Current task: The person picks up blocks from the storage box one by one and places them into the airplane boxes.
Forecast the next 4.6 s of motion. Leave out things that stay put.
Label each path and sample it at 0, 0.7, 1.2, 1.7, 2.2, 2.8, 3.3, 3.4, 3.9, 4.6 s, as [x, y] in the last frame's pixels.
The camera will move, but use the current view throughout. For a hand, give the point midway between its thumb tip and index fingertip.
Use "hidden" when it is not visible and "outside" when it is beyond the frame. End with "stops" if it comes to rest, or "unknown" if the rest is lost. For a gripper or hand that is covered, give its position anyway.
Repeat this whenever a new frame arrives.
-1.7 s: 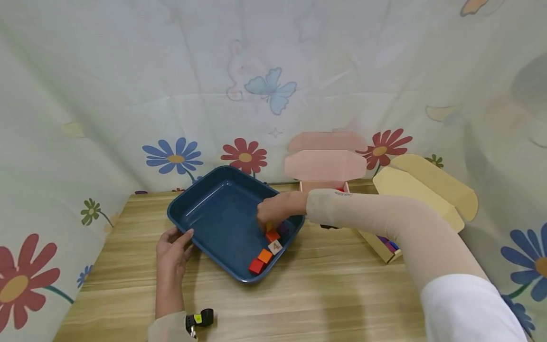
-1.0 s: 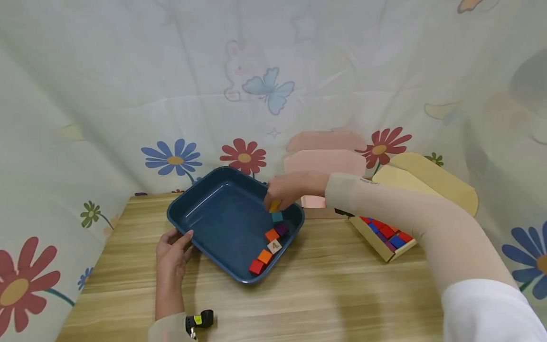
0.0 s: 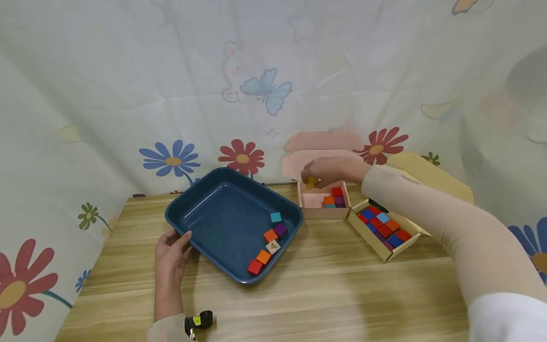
yellow block: [311, 181] [326, 186] hidden hidden hidden [327, 193] stops
red block: [255, 267] [255, 267] [255, 267] [255, 267] [255, 267] [255, 267] [255, 267] [255, 267] [252, 270] [251, 234]
right hand: [305, 187] [320, 190] [316, 191] [319, 194] [310, 194] [264, 209] [241, 259] [241, 264] [248, 268] [245, 237]

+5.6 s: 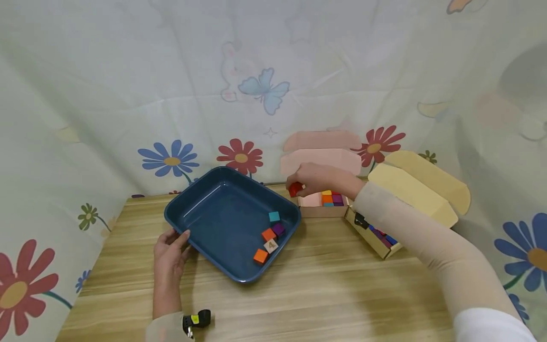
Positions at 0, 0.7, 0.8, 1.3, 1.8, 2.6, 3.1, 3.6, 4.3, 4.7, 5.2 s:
red block: [295, 189] [314, 190] [314, 193] [315, 199] [319, 200] [315, 200] stops
orange block: [261, 256] [261, 256] [261, 256] [261, 256] [261, 256] [261, 256] [261, 256] [261, 256] [258, 255] [264, 224] [293, 195]
right hand: [287, 194] [307, 195] [307, 197] [309, 202] [310, 199] [266, 193] [246, 227] [239, 255] [255, 252] [260, 226] [287, 200]

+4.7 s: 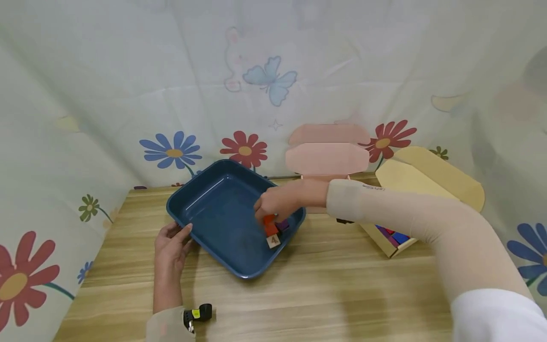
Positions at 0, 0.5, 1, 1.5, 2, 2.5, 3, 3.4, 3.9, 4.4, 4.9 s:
orange block: [268, 220] [298, 191] [317, 187] [317, 191] [321, 195] stops
right hand: [263, 223] [292, 196] [309, 192] [308, 197] [313, 196] [312, 194] [300, 187] [273, 199] [252, 211] [268, 218] [266, 212]

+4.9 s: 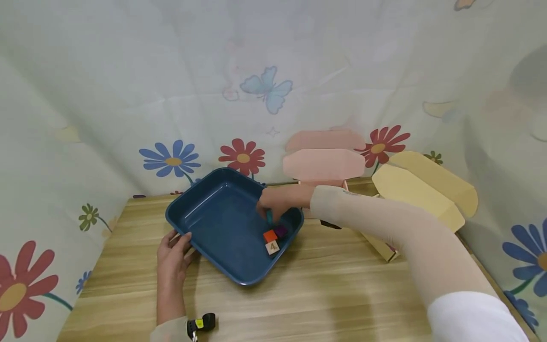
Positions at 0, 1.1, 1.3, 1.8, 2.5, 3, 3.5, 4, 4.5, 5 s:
teal block: [270, 217] [300, 191] [306, 187] [309, 188] stops
right hand: [265, 217] [291, 194] [298, 192] [301, 192] [303, 191] [292, 181] [273, 190] [250, 228] [260, 248] [266, 249]

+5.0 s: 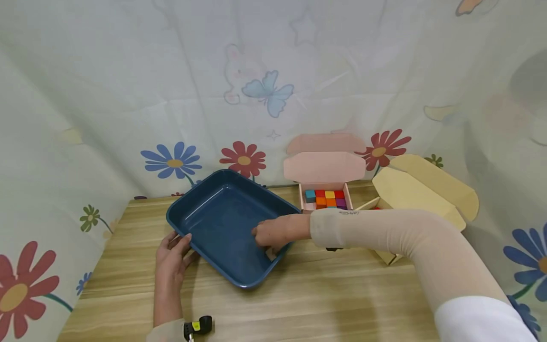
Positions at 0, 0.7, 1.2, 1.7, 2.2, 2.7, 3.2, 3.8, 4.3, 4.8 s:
orange block: hidden [273, 222] [283, 198] [307, 188] [314, 194] [309, 203] stops
right hand: [266, 251] [268, 224] [280, 198] [304, 187] [307, 198] [301, 199] [302, 201] [286, 196] [268, 227] [266, 238]

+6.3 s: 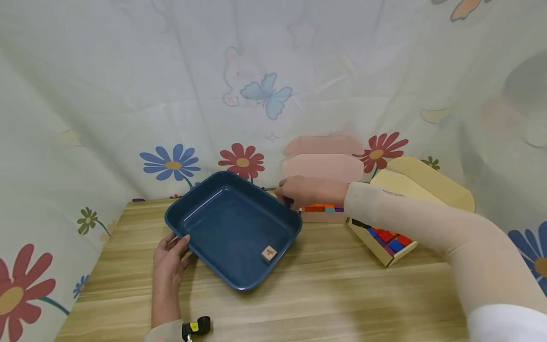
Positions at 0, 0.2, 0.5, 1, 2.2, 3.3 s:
purple block: [288, 201] [296, 197] [306, 194] [319, 201] [317, 207] hidden
right hand: [282, 206] [289, 203] [299, 200] [311, 205] [310, 213] [287, 203]

